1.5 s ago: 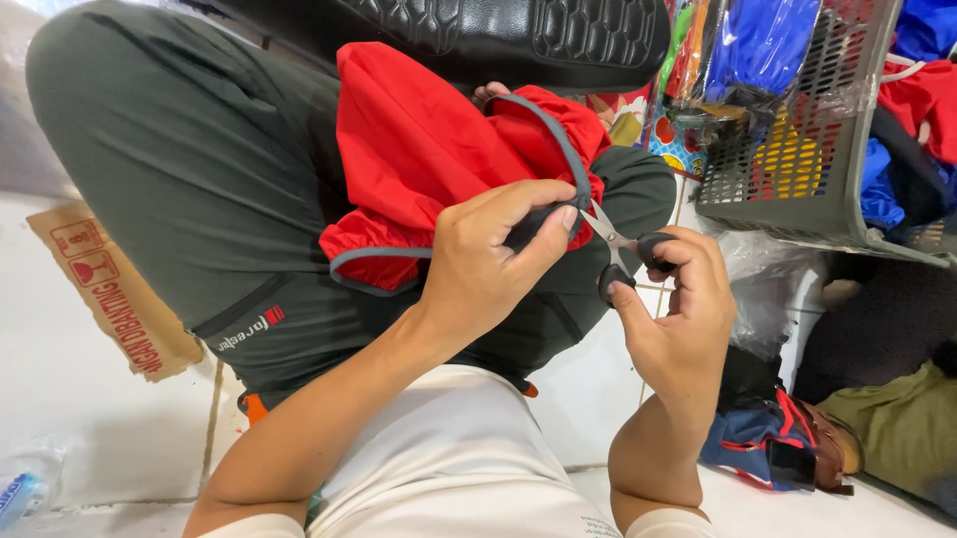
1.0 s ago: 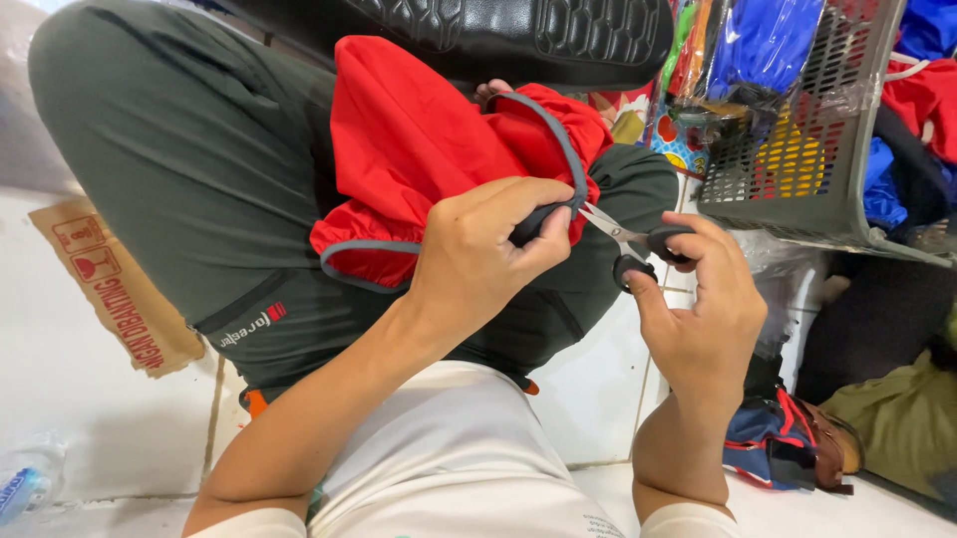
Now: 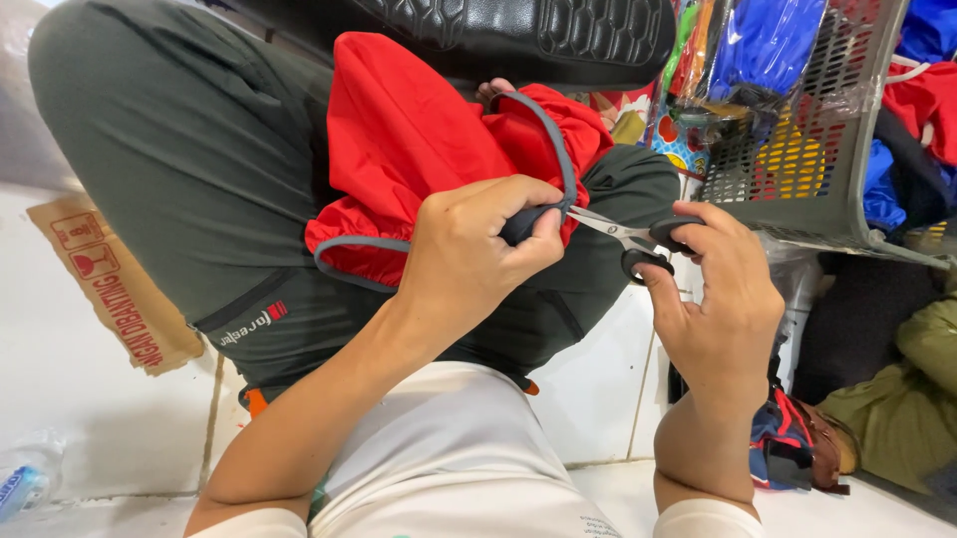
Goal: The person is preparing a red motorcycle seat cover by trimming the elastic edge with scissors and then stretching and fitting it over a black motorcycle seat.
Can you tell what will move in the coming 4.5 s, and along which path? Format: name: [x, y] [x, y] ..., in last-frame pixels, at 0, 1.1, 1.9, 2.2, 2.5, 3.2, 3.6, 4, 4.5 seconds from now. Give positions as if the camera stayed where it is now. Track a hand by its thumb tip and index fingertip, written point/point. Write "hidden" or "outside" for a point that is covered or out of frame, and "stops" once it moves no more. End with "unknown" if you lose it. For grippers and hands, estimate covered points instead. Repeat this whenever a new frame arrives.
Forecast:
black-handled scissors: [630, 235] [637, 234] [624, 225] [622, 225] [636, 214] [626, 235] [624, 233] [618, 238] [603, 255]
left hand: [555, 208]/[560, 203] [538, 220]/[536, 205] [541, 226]/[552, 193] [540, 227]/[547, 195] [539, 226]/[545, 195] [541, 194]/[548, 184] [544, 200]/[559, 177] [549, 208]/[562, 181] [538, 240]/[543, 241]
right hand: [626, 251]/[671, 233] [641, 260]/[679, 240] [629, 266]/[666, 222] [629, 264]/[665, 230] [642, 253]/[680, 223] [628, 278]/[673, 233] [626, 276]/[671, 232] [625, 276]/[662, 234] [629, 281]/[654, 243]

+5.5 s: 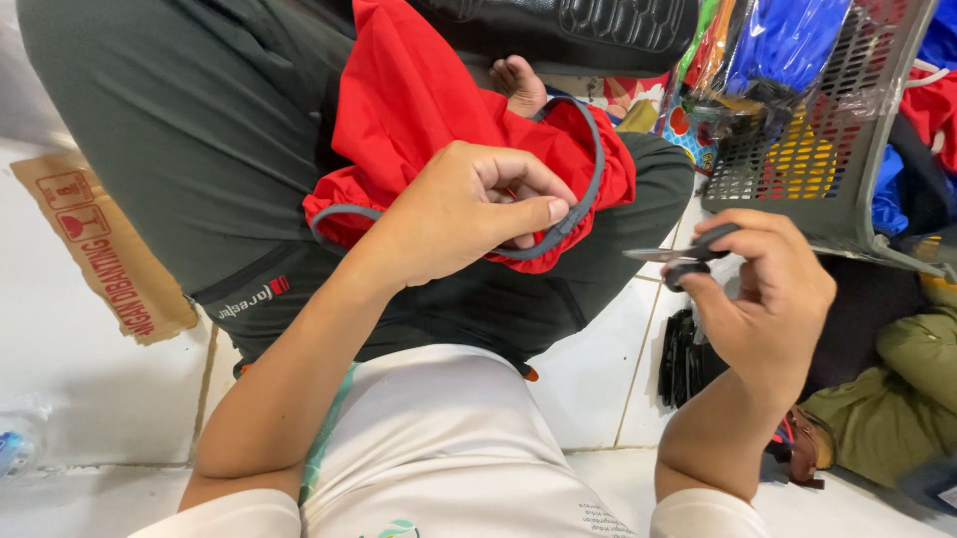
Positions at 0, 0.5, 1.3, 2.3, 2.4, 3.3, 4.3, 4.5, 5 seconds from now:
red seat cover with gray elastic trim: [431, 120] [449, 112] [465, 116] [459, 113] [458, 113] [461, 117] [440, 115] [433, 112] [414, 105]
black-handled scissors: [680, 257] [621, 301] [617, 331] hidden hidden hidden hidden hidden [589, 315]
left hand: [556, 216]/[564, 216] [561, 221]/[576, 194] [573, 210]/[586, 185] [576, 206]/[589, 176] [577, 209]/[589, 177] [583, 216]/[589, 188] [567, 186]/[576, 159] [558, 176]/[568, 152] [518, 126]/[528, 101]
right hand: [682, 275]/[710, 244] [622, 303]/[622, 301] [640, 228]/[671, 214] [625, 229]/[629, 227] [607, 224]/[617, 220] [599, 234]/[599, 230] [581, 324]/[585, 316] [572, 329]/[577, 320] [573, 317]/[587, 310]

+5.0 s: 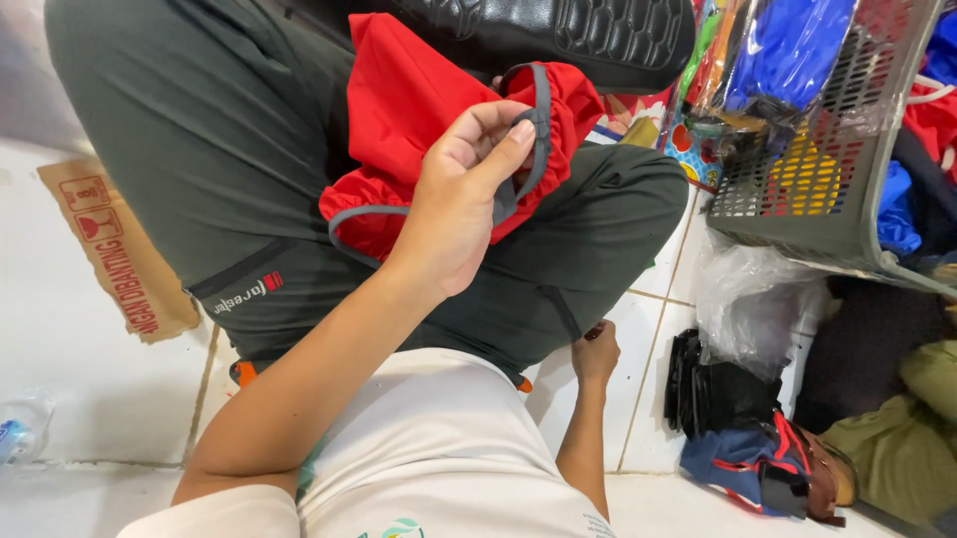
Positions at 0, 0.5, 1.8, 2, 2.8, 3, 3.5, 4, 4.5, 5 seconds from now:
red seat cover with gray elastic trim: [426, 117] [444, 122] [440, 130] [440, 130] [436, 131] [437, 132] [436, 132] [425, 130] [415, 138] [419, 126]
black-handled scissors: [594, 332] [743, 303] [614, 244] [616, 244] [632, 231] [633, 230] [634, 225] [667, 220] [726, 324] [703, 252]
left hand: [523, 136]/[532, 114] [566, 183]/[573, 160] [570, 203]/[578, 184] [568, 204]/[576, 185] [568, 209]/[572, 196] [567, 215]/[571, 199] [568, 210]/[572, 197] [559, 202]/[564, 185] [550, 195]/[552, 182] [553, 193]/[553, 187]
right hand: [578, 333]/[592, 326] [695, 308]/[755, 286] [611, 268]/[672, 244] [612, 267]/[672, 244] [655, 234]/[695, 219] [662, 230]/[693, 212] [672, 210]/[686, 218] [688, 210]/[728, 232] [709, 329]/[738, 331] [702, 269]/[747, 240]

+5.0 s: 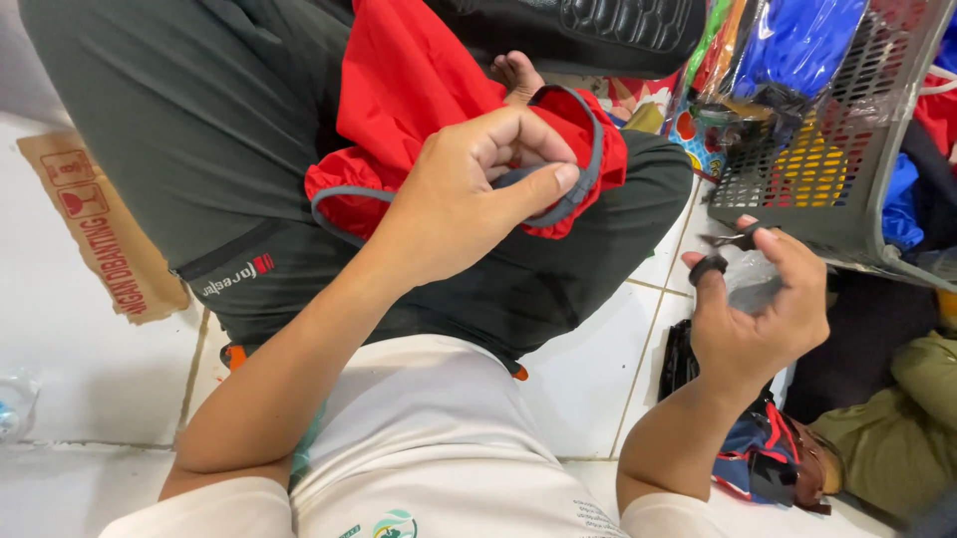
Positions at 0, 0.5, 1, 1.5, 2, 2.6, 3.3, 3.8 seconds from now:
red seat cover with gray elastic trim: [425, 108] [437, 81] [460, 91] [546, 125] [516, 55] [685, 120] [558, 155] [569, 40]
black-handled scissors: [718, 248] [584, 329] [593, 340] stops
left hand: [566, 184]/[565, 177] [577, 193]/[569, 116] [610, 177]/[640, 73] [665, 293]/[813, 204] [576, 171]/[695, 114] [427, 51]/[444, 16] outside outside
right hand: [713, 265]/[763, 236] [578, 330]/[590, 326] [667, 280]/[672, 272] [725, 320]/[848, 269] [671, 221]/[694, 214] outside [859, 191]/[850, 172] outside/[925, 185]

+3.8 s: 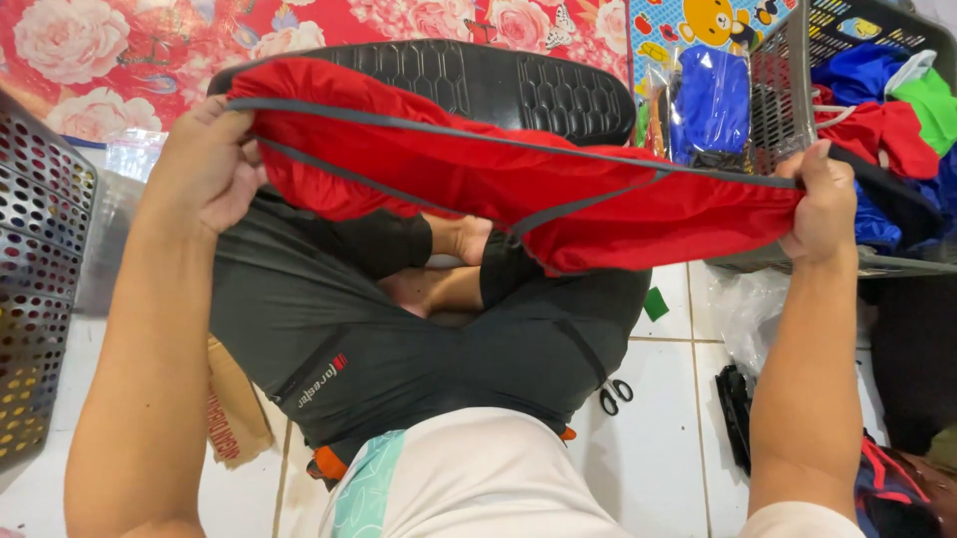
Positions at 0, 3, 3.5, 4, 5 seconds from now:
red seat cover with gray elastic trim: [501, 179] [418, 260] [462, 245] [484, 77] [502, 173]
right hand: [830, 145]/[793, 186] [786, 292]/[792, 243] [684, 247]/[674, 240] [837, 101]/[809, 109] [740, 154]/[739, 159]

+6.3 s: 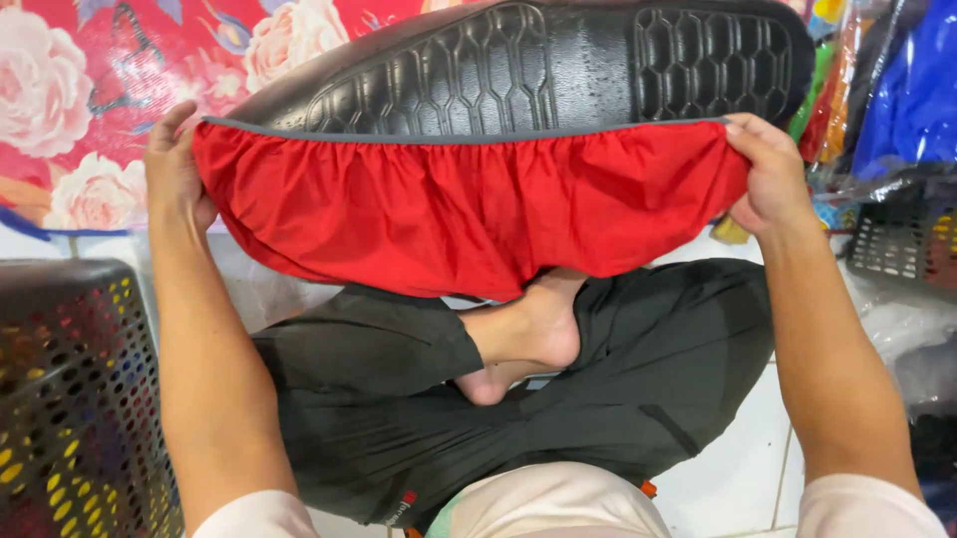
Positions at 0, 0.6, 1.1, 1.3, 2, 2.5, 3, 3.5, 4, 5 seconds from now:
red seat cover with gray elastic trim: [471, 202] [501, 172] [481, 185] [472, 186] [540, 213] [544, 154] [527, 159] [509, 143] [492, 137] [511, 149]
left hand: [200, 123]/[191, 102] [206, 146]/[190, 132] [183, 106]/[173, 103] [164, 104]/[162, 92] [603, 134]/[599, 124] outside [565, 9]/[550, 8] [505, 29]/[493, 13] [471, 10]/[462, 9] [492, 153]/[498, 98]
right hand: [733, 132]/[725, 123] [827, 25]/[819, 21] [809, 123]/[783, 127] [813, 126]/[786, 131] [818, 115]/[783, 110] [799, 109]/[773, 106] [767, 138]/[731, 146] [817, 109]/[803, 113] [731, 92]/[740, 66] [735, 90]/[739, 79]

